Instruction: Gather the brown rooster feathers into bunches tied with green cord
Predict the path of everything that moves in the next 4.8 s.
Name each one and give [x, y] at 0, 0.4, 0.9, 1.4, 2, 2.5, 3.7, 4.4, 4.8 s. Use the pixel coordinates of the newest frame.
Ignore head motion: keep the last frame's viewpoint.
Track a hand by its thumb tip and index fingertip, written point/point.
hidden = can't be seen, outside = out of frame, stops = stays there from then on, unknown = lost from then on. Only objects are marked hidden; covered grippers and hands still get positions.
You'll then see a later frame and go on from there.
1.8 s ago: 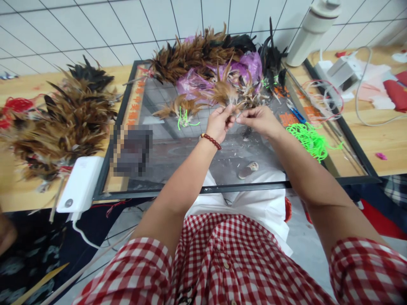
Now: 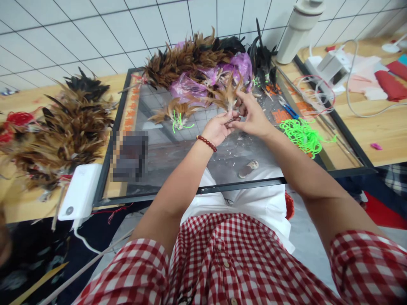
small bunch of brown rooster feathers: [228, 97] [220, 98] [216, 96] [218, 96] [231, 96] [215, 95] [218, 97] [214, 98] [223, 100]
left hand: [235, 111]/[235, 114] [232, 106]/[232, 112] [227, 103]/[227, 107] [228, 106]/[230, 109] [234, 110]/[234, 116] [228, 107]/[229, 111] [227, 109]/[228, 113] [223, 108]/[223, 111] [229, 113]/[230, 116]
right hand: [225, 126]/[230, 98] [228, 117]/[235, 91] [258, 100]/[261, 104] [241, 102]/[246, 106] [245, 97]/[247, 94] [247, 105]/[253, 106] [262, 99]/[258, 99] [240, 98]/[248, 102] [238, 107]/[239, 108]

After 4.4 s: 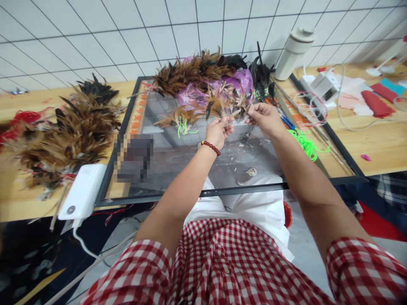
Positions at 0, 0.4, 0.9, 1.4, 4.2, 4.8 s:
small bunch of brown rooster feathers: [218, 107] [226, 109] [231, 107] [245, 112] [212, 105] [216, 104]
left hand: [226, 116]/[226, 119] [231, 121]/[232, 123] [232, 121]/[231, 126] [242, 132]/[245, 132] [220, 116]/[222, 117] [223, 116]/[226, 118]
right hand: [242, 108]/[249, 112] [239, 116]/[240, 117] [237, 113]/[241, 112] [243, 126]/[240, 127] [250, 130]/[254, 124] [242, 115]/[246, 116]

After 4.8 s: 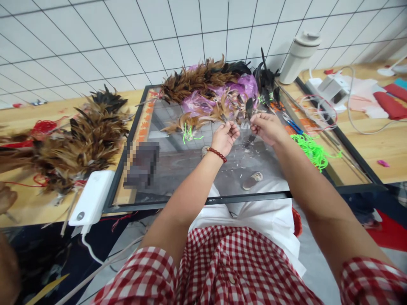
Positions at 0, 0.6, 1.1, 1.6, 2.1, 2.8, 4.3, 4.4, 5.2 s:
small bunch of brown rooster feathers: [222, 111] [234, 114] [217, 111] [226, 111] [235, 115] [248, 115] [236, 113] [232, 111] [211, 110]
left hand: [229, 123]/[232, 124] [239, 125]/[240, 129] [224, 120]/[226, 122] [234, 119]/[235, 125] [244, 122]/[242, 130] [249, 125]/[247, 133] [244, 121]/[240, 129] [238, 116]/[237, 123] [219, 115]/[220, 120]
right hand: [248, 121]/[252, 122] [242, 122]/[244, 122] [240, 119]/[235, 119] [247, 118]/[254, 121] [239, 123]/[243, 125] [241, 120]/[247, 126] [236, 121]/[243, 123] [239, 118]/[243, 121] [233, 127]/[230, 126]

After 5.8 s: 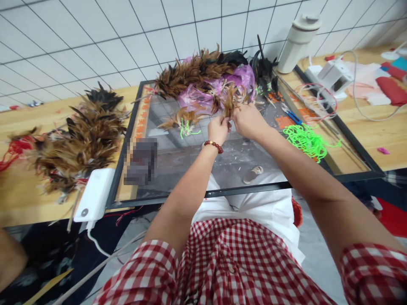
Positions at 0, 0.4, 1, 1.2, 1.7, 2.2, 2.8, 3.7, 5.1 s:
small bunch of brown rooster feathers: [226, 104] [209, 102] [199, 104] [204, 103] [227, 103] stops
left hand: [228, 118]/[230, 123] [213, 113]/[218, 115] [209, 112]/[213, 113] [212, 112]/[216, 113] [236, 112]/[236, 119] [233, 114]/[233, 118] [229, 116]/[231, 118] stops
right hand: [232, 117]/[231, 115] [228, 107]/[229, 106] [242, 112]/[245, 113] [246, 112]/[251, 115] [247, 106]/[247, 110] [242, 115]/[241, 121] [253, 107]/[258, 106] [238, 125]/[242, 124] [243, 120]/[241, 123]

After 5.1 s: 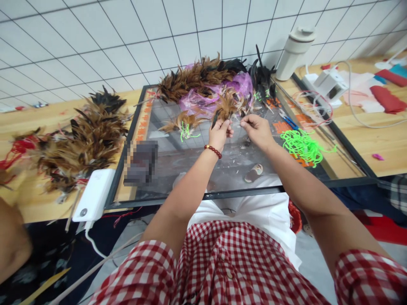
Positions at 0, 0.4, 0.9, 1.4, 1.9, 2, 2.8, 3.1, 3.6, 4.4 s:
small bunch of brown rooster feathers: [225, 108] [240, 114] [217, 109] [222, 109] [213, 108] [213, 108] [229, 110] [232, 110] [214, 107] [235, 112]
left hand: [229, 120]/[231, 122] [236, 126]/[237, 129] [224, 117]/[226, 120] [227, 120]/[229, 122] [220, 118]/[223, 120] [219, 118]/[222, 120] [230, 122]/[233, 124] [235, 124]/[235, 129] [219, 113]/[221, 121] [234, 124]/[234, 130]
right hand: [241, 125]/[239, 127] [242, 126]/[242, 129] [237, 120]/[237, 119] [228, 120]/[233, 120] [239, 114]/[233, 114] [237, 115]/[232, 116] [234, 119]/[239, 118] [235, 119]/[236, 119] [236, 131]/[234, 132] [239, 119]/[237, 118]

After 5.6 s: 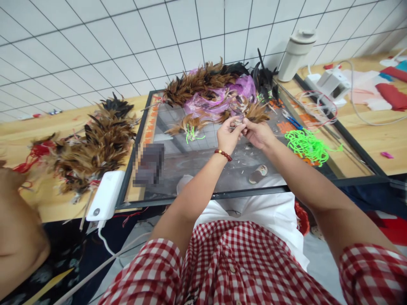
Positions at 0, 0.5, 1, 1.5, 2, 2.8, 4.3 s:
small bunch of brown rooster feathers: [254, 115] [254, 118] [252, 119] [250, 122] [239, 128] [239, 137] [240, 135]
left hand: [245, 123]/[240, 118] [240, 119]/[235, 120] [241, 122]/[244, 124] [238, 121]/[243, 119] [228, 115]/[232, 119] [249, 123]/[247, 130] [248, 124]/[246, 132]
right hand: [242, 119]/[244, 124] [238, 123]/[243, 126] [240, 117]/[244, 122] [237, 122]/[240, 122] [235, 127]/[238, 125] [242, 122]/[243, 123] [242, 124]/[245, 124]

